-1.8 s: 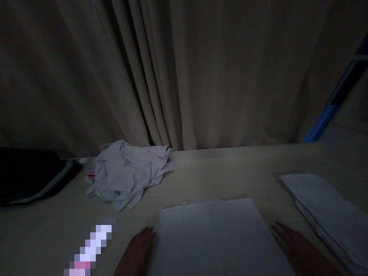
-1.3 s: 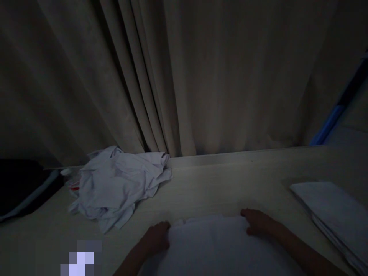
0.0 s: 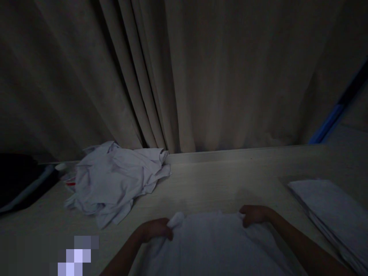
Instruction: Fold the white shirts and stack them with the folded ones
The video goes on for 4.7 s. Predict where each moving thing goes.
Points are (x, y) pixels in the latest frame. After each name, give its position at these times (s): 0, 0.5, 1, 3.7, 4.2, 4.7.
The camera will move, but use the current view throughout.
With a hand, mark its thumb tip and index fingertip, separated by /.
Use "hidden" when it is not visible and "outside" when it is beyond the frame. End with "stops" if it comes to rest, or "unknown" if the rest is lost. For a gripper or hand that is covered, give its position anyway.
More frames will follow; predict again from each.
partly folded white shirt: (210, 245) (213, 247) (211, 233) (204, 220) (210, 216) (210, 223)
left hand: (172, 241)/(173, 237) (175, 239)/(179, 236) (168, 210)/(174, 207) unknown
right hand: (247, 228)/(241, 222) (247, 226)/(239, 224) (243, 199)/(235, 198) (253, 185)/(254, 190) (244, 185)/(247, 188) (247, 185)/(249, 190)

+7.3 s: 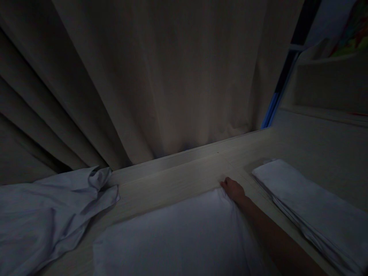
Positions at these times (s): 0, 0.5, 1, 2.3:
partly folded white shirt: (175, 241) (179, 240) (187, 232) (183, 264)

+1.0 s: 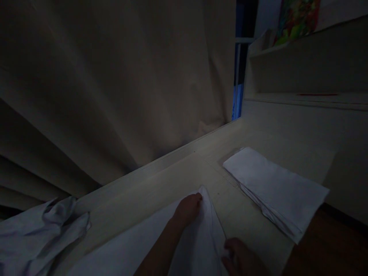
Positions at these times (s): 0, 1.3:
partly folded white shirt: (155, 245) outside
left hand: (199, 201)/(202, 200) outside
right hand: (225, 257)/(223, 249) (203, 217)/(208, 211)

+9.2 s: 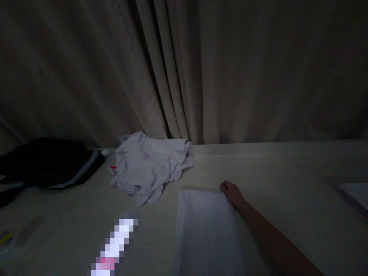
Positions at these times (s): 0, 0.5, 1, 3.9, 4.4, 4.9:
partly folded white shirt: (207, 235) (206, 232) (208, 227) (208, 241) stops
right hand: (222, 186)/(221, 189) (200, 194)/(198, 194) (233, 193)/(227, 190) (275, 266)/(273, 242) unknown

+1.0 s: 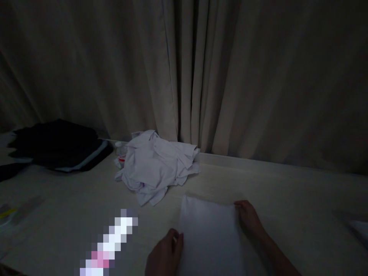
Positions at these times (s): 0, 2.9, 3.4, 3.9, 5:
partly folded white shirt: (210, 239) (208, 255) stops
right hand: (239, 207)/(231, 204) outside/(276, 269) unknown

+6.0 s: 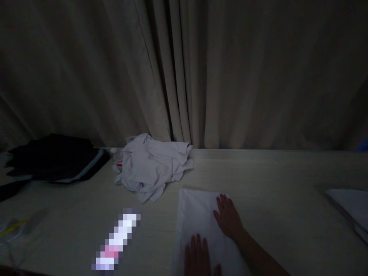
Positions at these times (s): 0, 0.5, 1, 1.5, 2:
left hand: (211, 260)/(201, 238) (206, 263)/(194, 243) unknown
right hand: (214, 211)/(217, 198) (213, 211)/(215, 198) (176, 206)/(180, 193) (190, 203)/(197, 190) (204, 209)/(208, 195)

